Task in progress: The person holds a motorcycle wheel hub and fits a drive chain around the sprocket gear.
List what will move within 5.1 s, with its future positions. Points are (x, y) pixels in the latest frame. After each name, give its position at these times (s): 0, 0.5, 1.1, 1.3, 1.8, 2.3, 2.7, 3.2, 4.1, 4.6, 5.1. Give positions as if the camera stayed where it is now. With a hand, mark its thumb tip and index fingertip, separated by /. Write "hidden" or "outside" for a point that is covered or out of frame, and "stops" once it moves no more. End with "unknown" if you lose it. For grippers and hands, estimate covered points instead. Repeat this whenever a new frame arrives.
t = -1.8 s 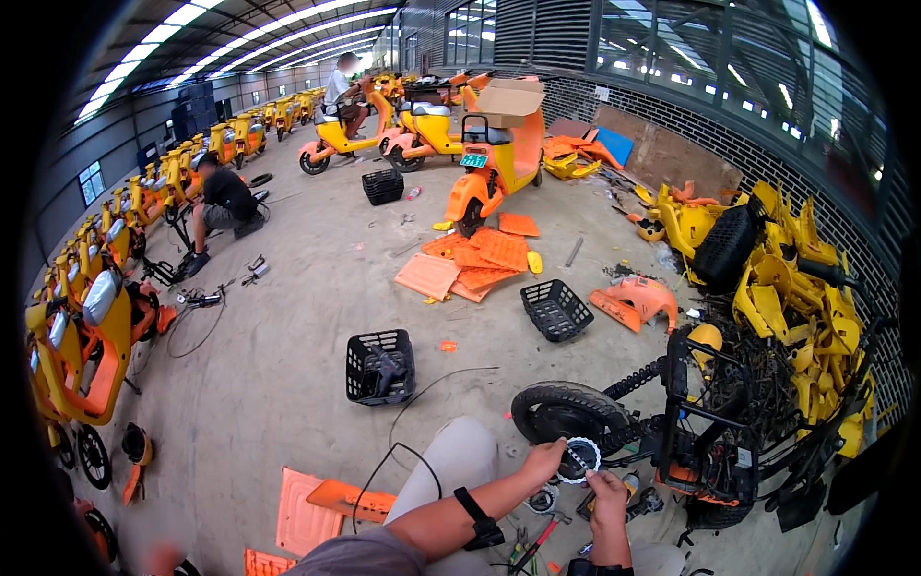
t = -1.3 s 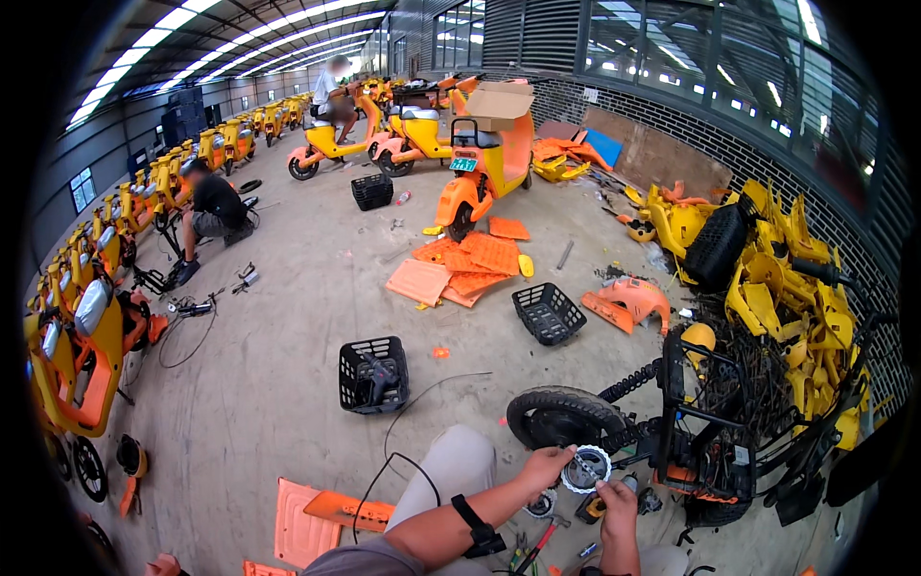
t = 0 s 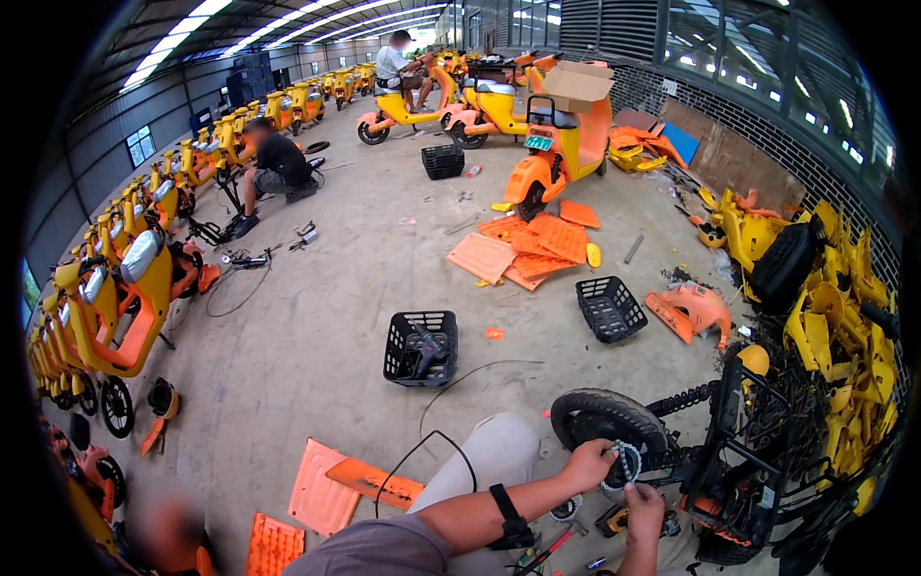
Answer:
black sprocket rimmed with silver chain: (620, 467) (579, 501) (576, 505) (577, 504) (582, 504) (581, 505) (580, 504) (575, 501) (584, 502) stops
silver drive chain loop: hidden hidden (616, 524) (624, 513) (615, 515) (648, 487) (646, 497) (653, 502) (723, 439) (694, 443) (698, 436)
left hand: (616, 451)/(613, 448) (579, 490)/(577, 488) (581, 497)/(576, 491) (582, 496)/(576, 490) (584, 496)/(581, 490) (583, 499)/(578, 493) (583, 496)/(583, 489) (580, 494)/(580, 486) (587, 495)/(589, 488) (587, 499)/(589, 491) (586, 501)/(585, 494)
right hand: (631, 485)/(628, 487) (640, 492)/(637, 495) (628, 504)/(622, 503) (637, 502)/(629, 500) (641, 508)/(631, 498) (663, 511)/(660, 492) (655, 510)/(662, 484) (663, 507)/(680, 483) (709, 431)/(735, 433) (705, 435)/(734, 441) (710, 432)/(737, 424)

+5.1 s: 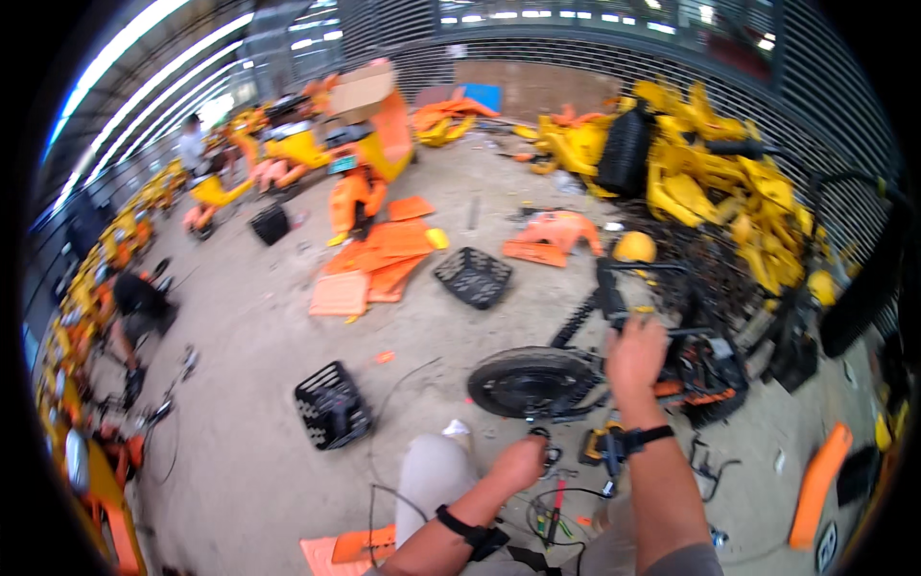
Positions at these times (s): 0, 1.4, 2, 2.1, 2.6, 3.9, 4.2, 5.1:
black sprocket rimmed with silver chain: (548, 458) (554, 453) (574, 453) (579, 453) hidden hidden hidden (555, 436)
silver drive chain loop: (610, 346) (620, 343) (617, 347) (629, 342) (622, 339) (621, 373) (614, 386) (610, 419)
left hand: (548, 455)/(544, 449) (549, 459)/(548, 453) (565, 457)/(565, 451) (569, 456)/(569, 449) (573, 466)/(575, 457) (562, 465)/(564, 458) (563, 463)/(561, 458) (549, 444)/(549, 435)
right hand: (619, 336)/(642, 315) (628, 330)/(642, 320) (635, 342)/(650, 321) (640, 350)/(656, 331) (638, 347)/(643, 345) (627, 365)/(629, 365) (627, 369)/(629, 367) (623, 407)/(627, 403)

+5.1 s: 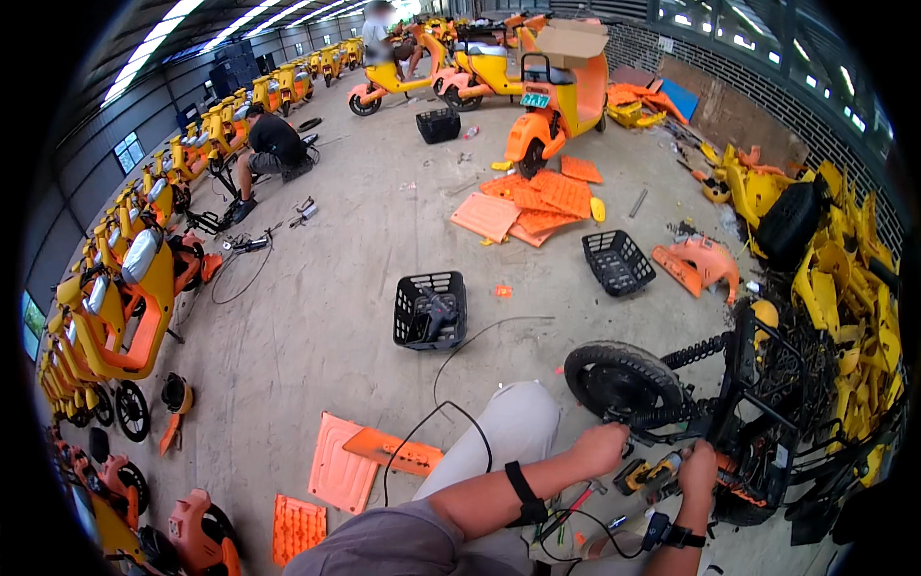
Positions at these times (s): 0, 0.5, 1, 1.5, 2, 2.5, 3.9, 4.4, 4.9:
black sprocket rimmed with silver chain: (623, 445) (631, 424) (607, 393) (594, 398) (598, 397) (595, 402) (625, 436) (632, 442) (634, 452)
silver drive chain loop: (671, 458) (665, 451) (646, 449) (641, 450) (637, 451) (654, 445) (663, 451) (663, 451) (649, 452)
left hand: (614, 449)/(618, 441) (624, 422)/(622, 415) (593, 385)/(592, 383) (581, 389)/(580, 387) (588, 388)/(586, 386) (585, 390)/(584, 388) (624, 407)/(633, 419) (632, 430)/(634, 423) (629, 432)/(637, 428)
right hand: (687, 454)/(692, 452) (664, 454)/(671, 440) (669, 456)/(670, 451) (654, 478)/(656, 476) (663, 439)/(658, 450) (688, 446)/(674, 450) (701, 437)/(679, 440) stops

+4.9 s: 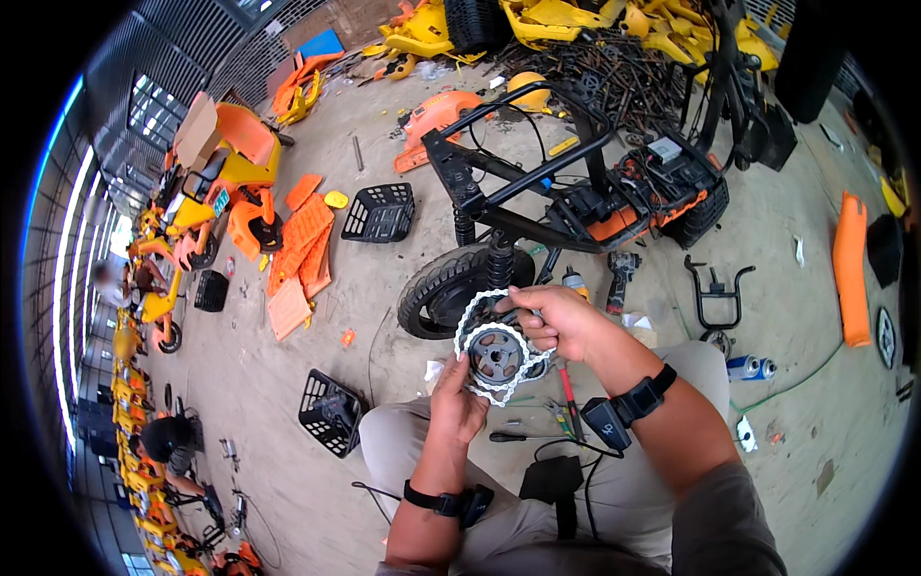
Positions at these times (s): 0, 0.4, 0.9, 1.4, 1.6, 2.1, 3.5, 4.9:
black sprocket rimmed with silver chain: (495, 356) (486, 346) (476, 345) (473, 350) (475, 350) (474, 351) (469, 340) (472, 342)
silver drive chain loop: (499, 346) (502, 340) (497, 336) (493, 341) (497, 341) (495, 340) (493, 330) (479, 343)
left hand: (464, 355)/(474, 337) (459, 349)/(468, 331) (447, 346)/(459, 326) (442, 350)/(453, 331) (442, 349)/(453, 330) (442, 348)/(451, 330) (436, 342)/(439, 326) (438, 347)/(442, 330)
right hand: (515, 288)/(503, 309) (523, 288)/(513, 308) (526, 297)/(515, 315) (528, 299)/(522, 311) (533, 297)/(530, 307) (539, 288)/(534, 300) (536, 281)/(528, 284) (516, 364)/(512, 332)

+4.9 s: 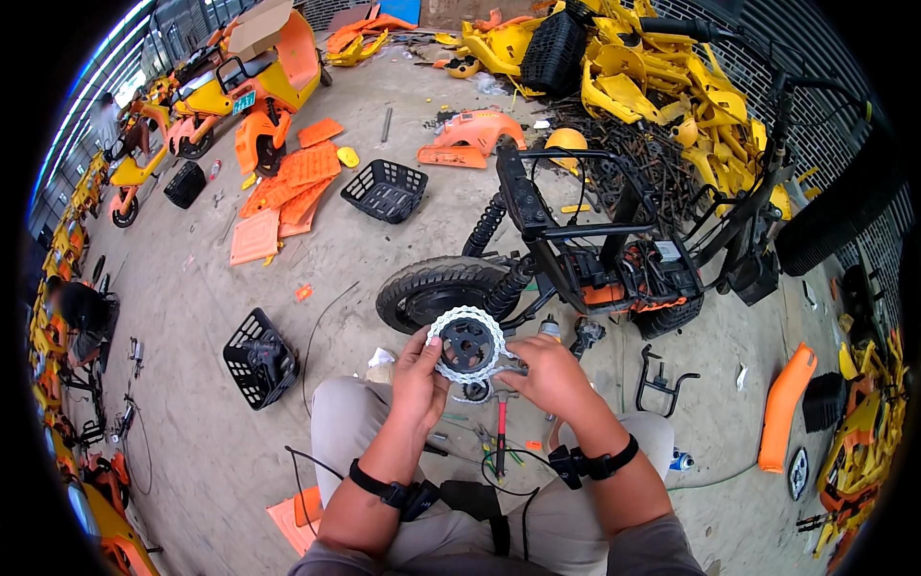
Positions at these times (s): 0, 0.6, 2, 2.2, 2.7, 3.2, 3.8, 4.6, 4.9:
black sprocket rimmed with silver chain: (466, 346) (460, 343) (463, 371) (457, 386) (467, 378) (499, 298) (476, 282) (438, 304) (425, 315)
silver drive chain loop: (475, 348) (467, 345) (469, 372) (461, 388) (472, 380) (505, 303) (479, 287) (442, 308) (430, 319)
left hand: (435, 338)/(440, 324) (430, 337)/(436, 321) (436, 333)/(449, 332) (448, 350)/(452, 350) (457, 344)/(462, 345) (465, 319)/(483, 308) (462, 311)/(472, 305) (437, 322)/(433, 309) (425, 333)/(421, 317)
right hand: (502, 380)/(509, 349) (504, 368)/(507, 346) (504, 384)/(510, 361) (499, 398)/(502, 376) (509, 392)/(508, 366) (532, 334)/(540, 313) (502, 319)/(517, 299) (473, 337)/(485, 317) (462, 355)/(475, 328)

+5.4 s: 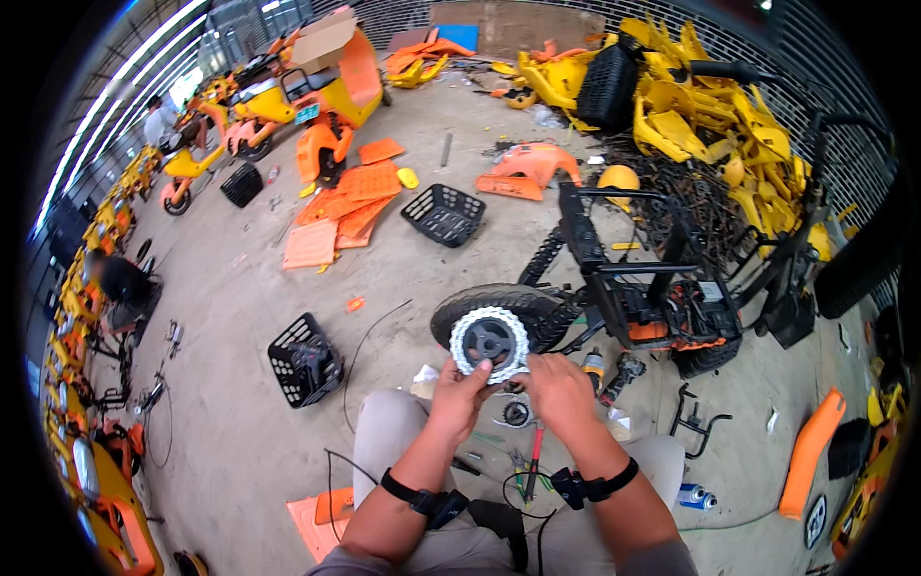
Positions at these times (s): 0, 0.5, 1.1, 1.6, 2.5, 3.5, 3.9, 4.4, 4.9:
black sprocket rimmed with silver chain: (489, 344) (501, 344) (502, 342) (505, 339) (501, 346) (490, 368) (502, 358) (476, 351) (496, 349)
silver drive chain loop: (492, 348) (504, 348) (505, 346) (509, 343) (505, 350) (494, 372) (506, 361) (480, 353) (499, 351)
left hand: (485, 362)/(481, 347) (495, 359)/(496, 350) (467, 351)/(495, 347) (466, 348)/(496, 345) (465, 322)/(494, 305) (453, 347)/(485, 328) (462, 336)/(494, 316) (414, 318)/(471, 296) (484, 351)/(500, 331)
right hand: (517, 380)/(531, 369) (531, 373)/(543, 367) (535, 370)/(542, 359) (543, 366)/(546, 354) (540, 366)/(541, 352) (530, 388)/(531, 373) (543, 380)/(543, 365) (532, 373)/(530, 353) (550, 368)/(549, 347)

